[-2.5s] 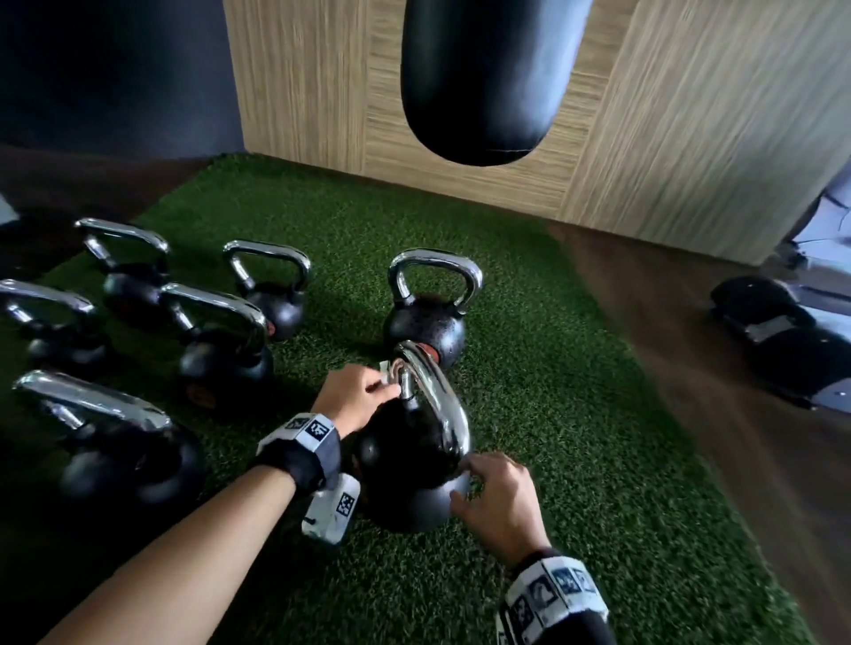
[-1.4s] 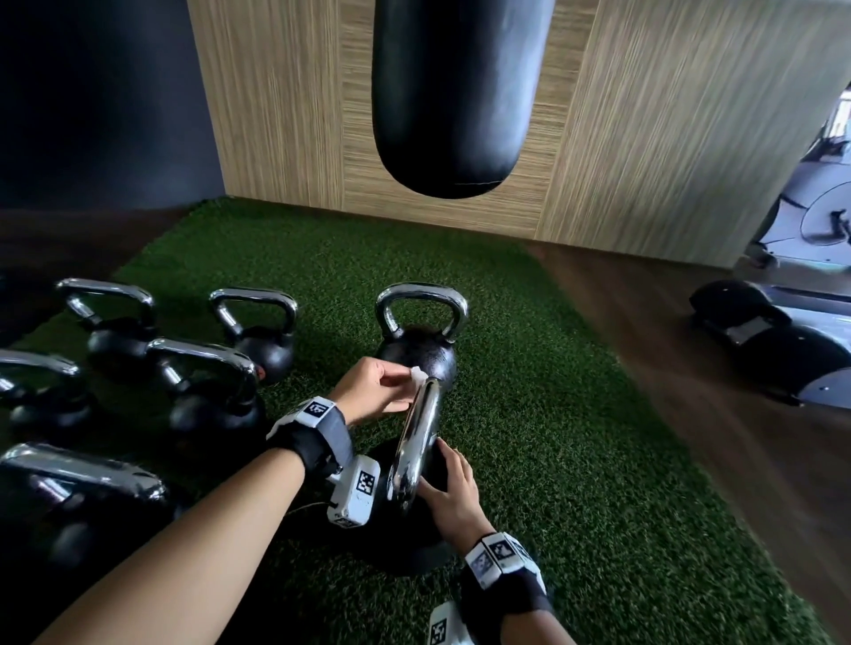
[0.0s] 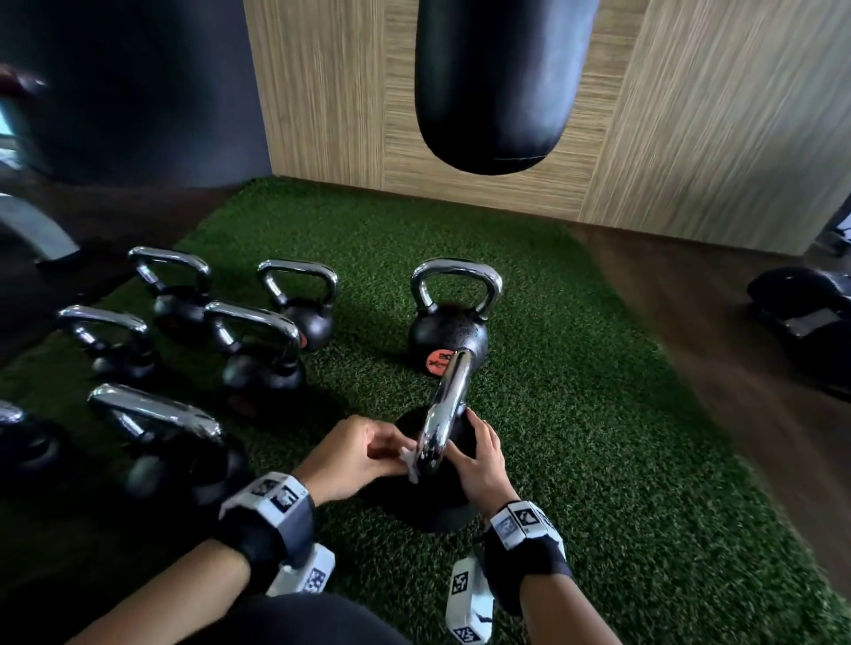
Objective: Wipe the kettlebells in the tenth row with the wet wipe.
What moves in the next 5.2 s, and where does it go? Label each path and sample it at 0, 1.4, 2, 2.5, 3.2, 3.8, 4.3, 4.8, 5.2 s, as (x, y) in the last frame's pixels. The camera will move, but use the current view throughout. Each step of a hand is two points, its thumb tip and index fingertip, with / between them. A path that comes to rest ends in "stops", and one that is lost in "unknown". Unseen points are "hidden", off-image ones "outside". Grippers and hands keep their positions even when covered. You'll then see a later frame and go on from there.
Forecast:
white wet wipe: (410, 463) (470, 391) (476, 379) (458, 375) (433, 470) (444, 458) (453, 431) (462, 405) (468, 384)
left hand: (408, 470)/(416, 452) (427, 429)/(429, 408) (417, 423)/(425, 407) (420, 424)/(431, 407) (419, 429)/(425, 412) (418, 422)/(427, 411) (420, 421)/(431, 407) (422, 415)/(431, 406) (420, 414)/(429, 399)
right hand: (438, 440)/(466, 411) (472, 397)/(475, 391) (470, 379)/(478, 365) (470, 388)/(470, 363) (435, 474)/(442, 471) (444, 457)/(436, 462) (438, 447)/(421, 438) (447, 420)/(443, 403) (453, 400)/(468, 387)

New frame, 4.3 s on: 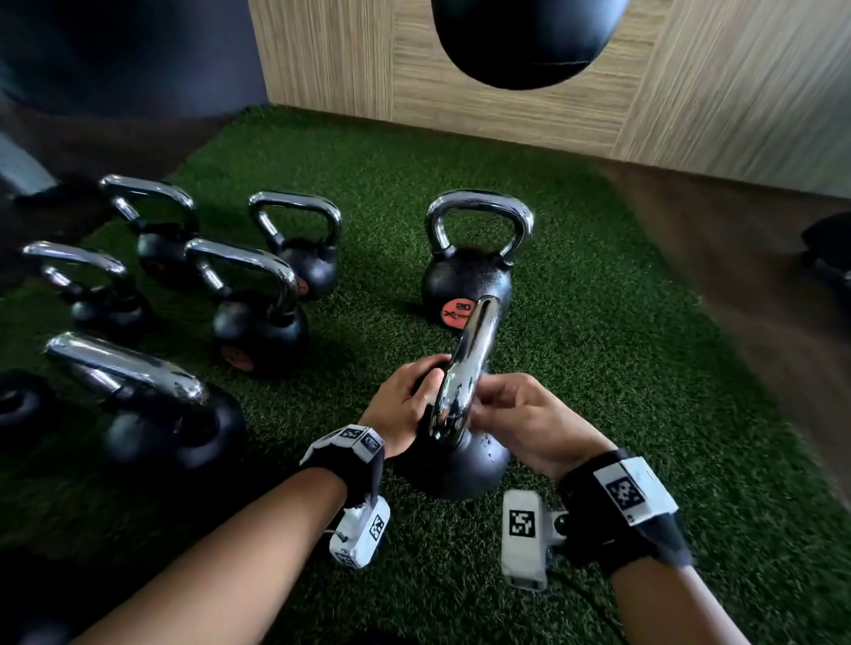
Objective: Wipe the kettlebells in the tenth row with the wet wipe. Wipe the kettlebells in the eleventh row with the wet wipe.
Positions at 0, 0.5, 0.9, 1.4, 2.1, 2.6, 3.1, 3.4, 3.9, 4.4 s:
white wet wipe: (478, 394) (488, 363) (497, 339) (501, 322) (496, 354) (516, 360) (541, 367) (541, 364) (556, 342) (537, 213)
left hand: (437, 380)/(449, 364) (439, 372)/(449, 363) (437, 372)/(446, 355) (438, 371)/(448, 358) (430, 347)/(428, 339) (468, 403)/(456, 355) (414, 363)/(470, 316) (424, 361)/(426, 325) (446, 304)/(442, 304) (456, 272)/(467, 254)
right hand: (459, 413)/(439, 401) (471, 381)/(466, 361) (477, 357)/(497, 343) (490, 325)/(500, 326) (489, 353)/(499, 355) (485, 308)/(481, 310) (540, 377)/(530, 367) (539, 370)/(532, 363) (540, 360)/(533, 346) (521, 227)/(528, 206)

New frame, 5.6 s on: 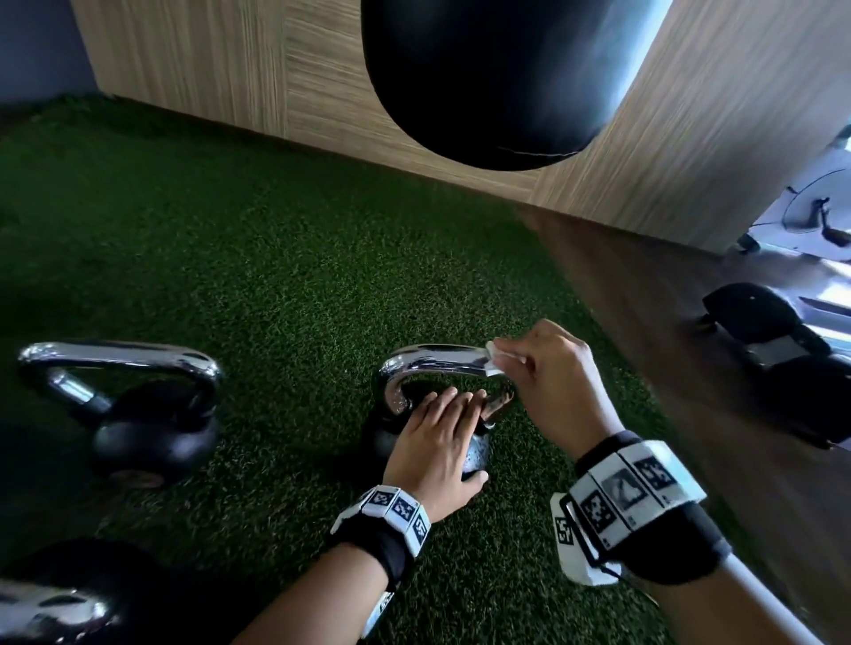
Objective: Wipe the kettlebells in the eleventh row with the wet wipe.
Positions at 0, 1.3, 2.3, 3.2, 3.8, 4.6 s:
white wet wipe: (496, 358) (503, 419) (459, 348) (371, 385) (382, 400) (442, 364)
black kettlebell with chrome handle: (436, 415) (436, 415) (436, 415) (436, 415) (440, 436) (442, 441)
left hand: (489, 474)/(472, 395) (502, 396)/(502, 409) (462, 347)/(459, 337) (368, 385)/(365, 377) (400, 388)/(384, 403) (442, 372)/(437, 359)
right hand: (502, 354)/(498, 351) (514, 429)/(518, 409) (461, 424)/(468, 412) (457, 427)/(484, 398) (468, 460)/(481, 428) (436, 427)/(446, 392)

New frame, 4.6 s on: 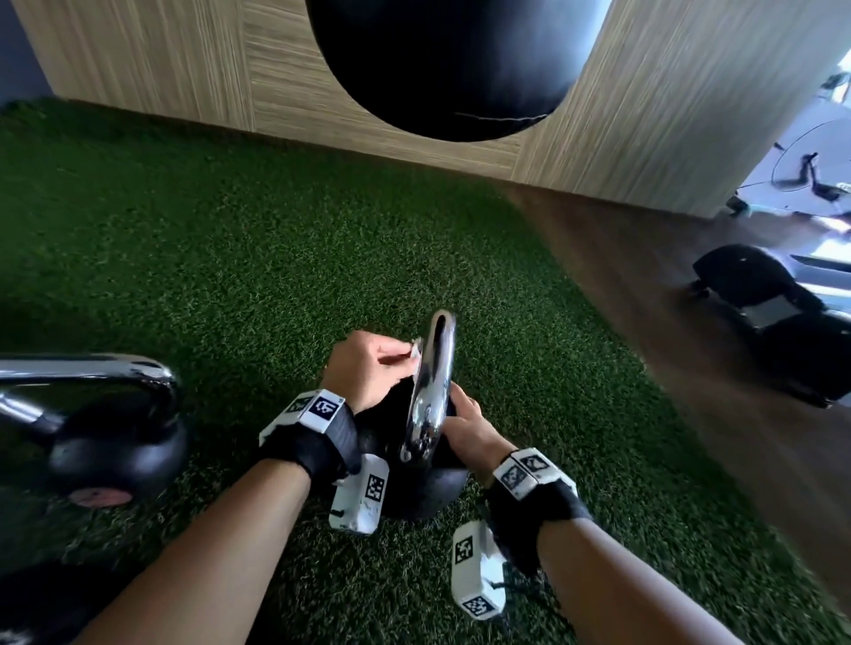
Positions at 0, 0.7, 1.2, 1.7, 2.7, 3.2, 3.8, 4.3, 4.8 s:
white wet wipe: (416, 351) (430, 333) (417, 390) (401, 447) (376, 338) (489, 321) (455, 361) (469, 338) (467, 321)
left hand: (416, 359)/(410, 346) (415, 351)/(427, 323) (401, 411)/(418, 379) (394, 462)/(396, 432) (357, 361)/(341, 320) (437, 539)/(403, 382) (417, 449)/(402, 382) (417, 450)/(398, 381) (421, 454)/(406, 383)
right hand: (409, 418)/(425, 380) (414, 417)/(423, 383) (407, 415)/(423, 382) (410, 413)/(425, 383) (380, 366)/(378, 312) (492, 326)/(496, 316) (455, 372)/(457, 378) (463, 346)/(464, 338) (469, 338)/(472, 316)

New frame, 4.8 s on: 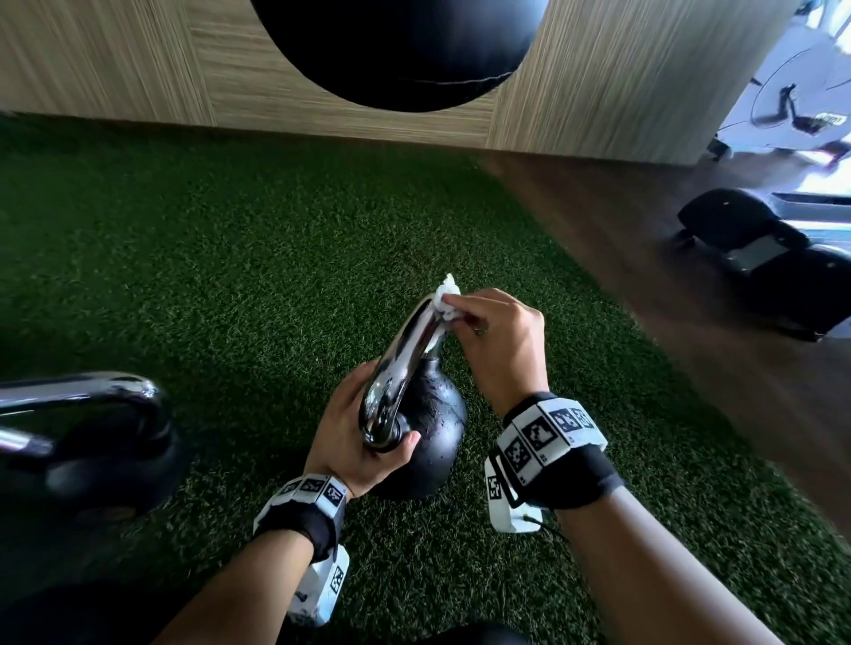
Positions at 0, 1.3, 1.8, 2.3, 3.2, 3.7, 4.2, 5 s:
white wet wipe: (447, 298) (391, 451) (405, 437) (414, 388) (446, 320) (445, 322) (452, 337) (438, 350)
left hand: (417, 436)/(392, 368) (406, 437)/(382, 380) (413, 438)/(381, 375) (415, 440)/(372, 371) (412, 440)/(379, 376) (414, 438)/(383, 376) (415, 442)/(375, 370) (383, 411)/(389, 323)
right hand: (451, 316)/(451, 293) (392, 449)/(401, 431) (405, 417)/(393, 423) (407, 394)/(387, 378) (431, 330)/(451, 321) (443, 325)/(453, 323) (449, 337)/(468, 322) (455, 328)/(436, 300)

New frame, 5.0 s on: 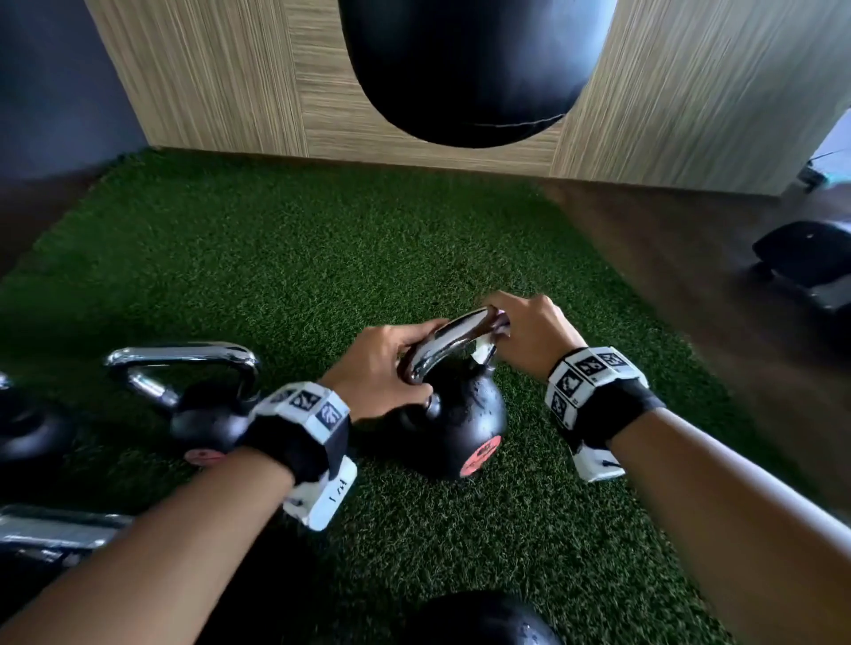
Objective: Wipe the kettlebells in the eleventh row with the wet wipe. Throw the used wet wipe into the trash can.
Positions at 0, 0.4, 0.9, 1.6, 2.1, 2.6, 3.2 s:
white wet wipe: (483, 350) (495, 357) (510, 361) hidden hidden hidden hidden
left hand: (431, 395)/(442, 322) (408, 359)/(429, 303) (407, 370)/(426, 307) unknown
right hand: (499, 332)/(483, 306) (513, 342)/(506, 329) (524, 354)/(528, 358) unknown

